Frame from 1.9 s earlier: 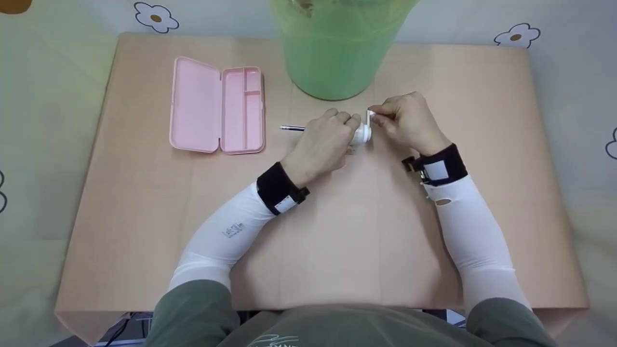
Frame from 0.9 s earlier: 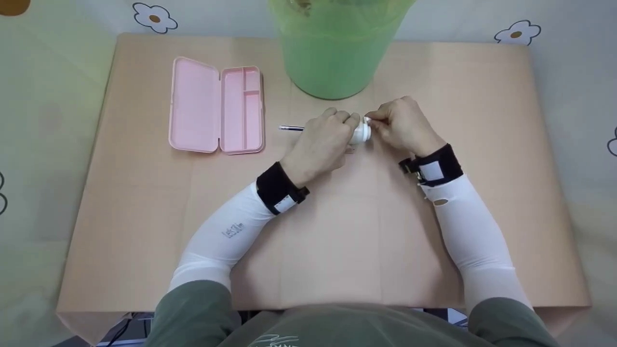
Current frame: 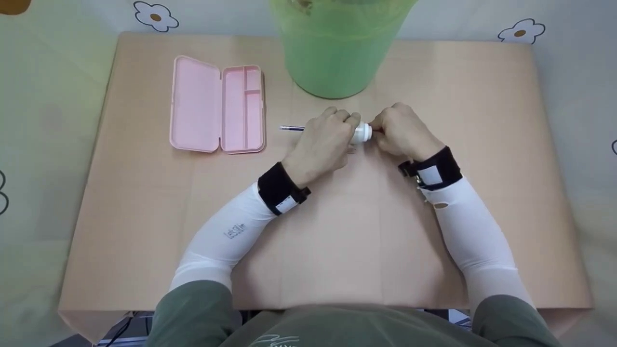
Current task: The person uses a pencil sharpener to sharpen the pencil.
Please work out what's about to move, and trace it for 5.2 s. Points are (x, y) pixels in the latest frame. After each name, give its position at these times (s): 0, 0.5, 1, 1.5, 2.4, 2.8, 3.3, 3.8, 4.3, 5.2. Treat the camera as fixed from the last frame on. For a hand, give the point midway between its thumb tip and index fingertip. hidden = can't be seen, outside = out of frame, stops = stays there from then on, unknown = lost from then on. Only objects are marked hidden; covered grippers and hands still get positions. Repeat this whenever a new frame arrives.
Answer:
right hand: (372, 141) (377, 147) (366, 151) (366, 154) (371, 161) (377, 162) (378, 160) (370, 156) (370, 151) (374, 138)

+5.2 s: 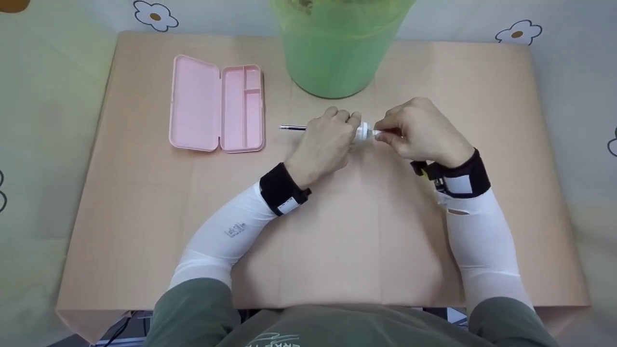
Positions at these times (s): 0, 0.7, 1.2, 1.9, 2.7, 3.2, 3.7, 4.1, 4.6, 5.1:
right hand: (373, 137) (371, 120) (370, 112) (362, 122) (369, 135) (373, 144) (370, 152) (372, 161) stops

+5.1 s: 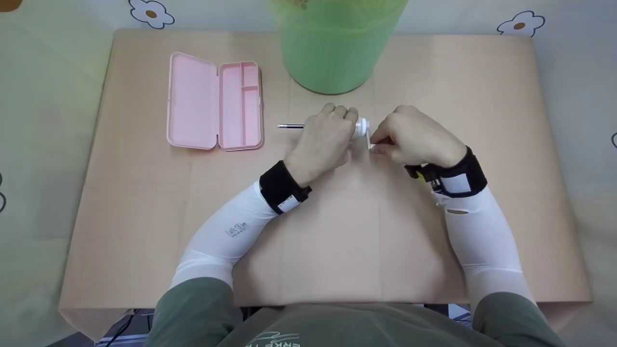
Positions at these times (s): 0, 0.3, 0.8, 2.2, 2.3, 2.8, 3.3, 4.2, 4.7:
right hand: (375, 155) (371, 152) (372, 131) (366, 107) (366, 108) (363, 124) (363, 146) (371, 157) (372, 142)

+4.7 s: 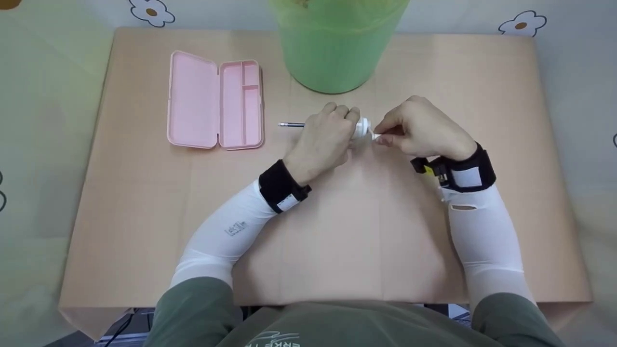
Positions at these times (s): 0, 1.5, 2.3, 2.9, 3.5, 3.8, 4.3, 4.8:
right hand: (373, 142) (367, 108) (367, 143) (373, 156) (374, 122) (373, 111) (368, 109) (362, 143)

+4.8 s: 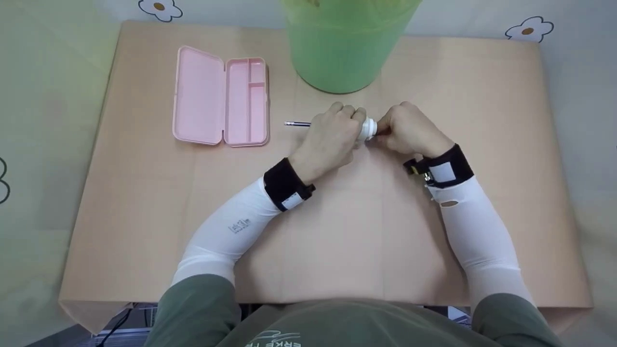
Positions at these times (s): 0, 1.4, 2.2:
right hand: (366, 144) (379, 115) (370, 129)

